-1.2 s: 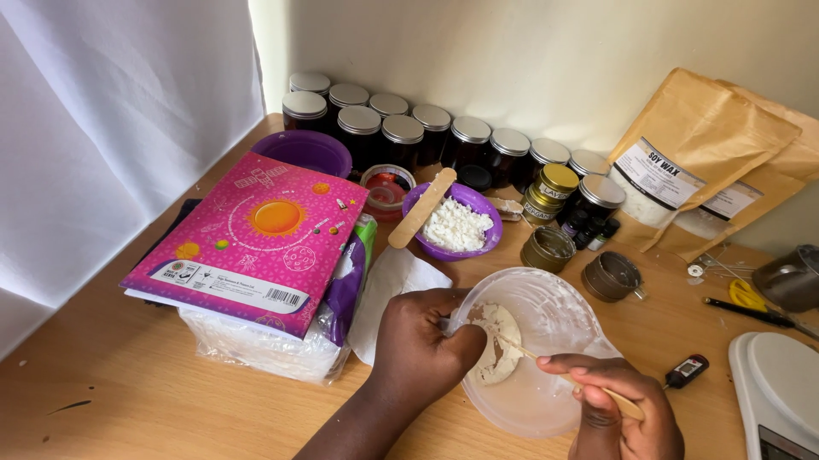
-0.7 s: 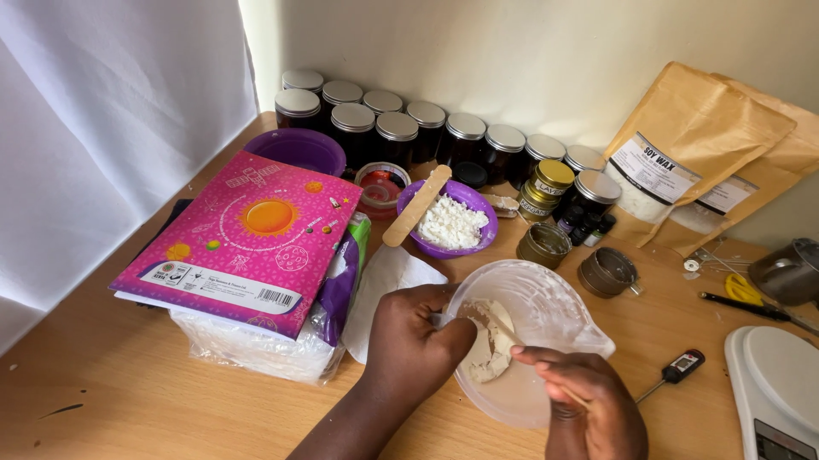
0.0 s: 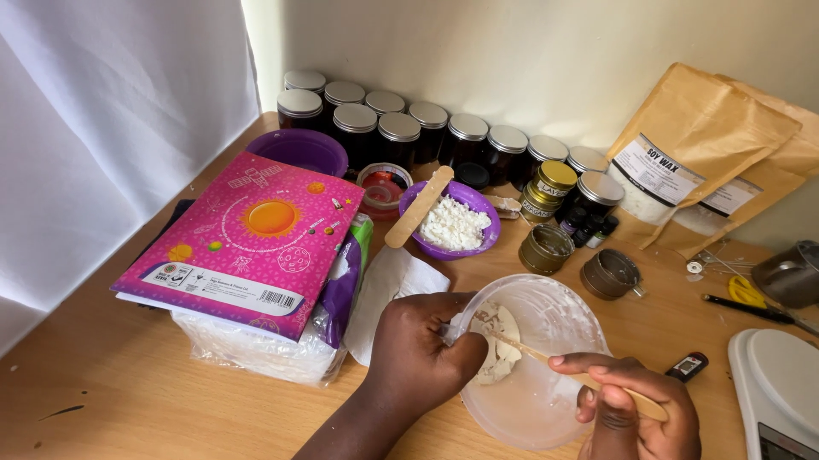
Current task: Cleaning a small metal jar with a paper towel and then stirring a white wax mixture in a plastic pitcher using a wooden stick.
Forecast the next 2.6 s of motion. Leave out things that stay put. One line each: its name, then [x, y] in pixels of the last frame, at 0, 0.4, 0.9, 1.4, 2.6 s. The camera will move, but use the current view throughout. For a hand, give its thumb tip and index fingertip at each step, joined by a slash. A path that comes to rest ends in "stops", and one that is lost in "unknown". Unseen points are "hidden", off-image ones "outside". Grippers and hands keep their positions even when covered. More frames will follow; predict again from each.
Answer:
translucent plastic pitcher with white wax: [531, 360] [531, 360] [530, 350] [536, 369] [534, 342]
wooden stirring stick: [576, 373] [573, 362] [522, 349] [576, 379] [505, 367]
left hand: [467, 339]/[481, 337] [472, 343]/[493, 338] [462, 333]/[450, 345] [469, 348]/[491, 342] [471, 332]/[464, 347]
right hand: [616, 376]/[602, 376] [609, 358]/[600, 365] [543, 407]/[531, 379] [599, 384]/[584, 377] [519, 417]/[494, 384]

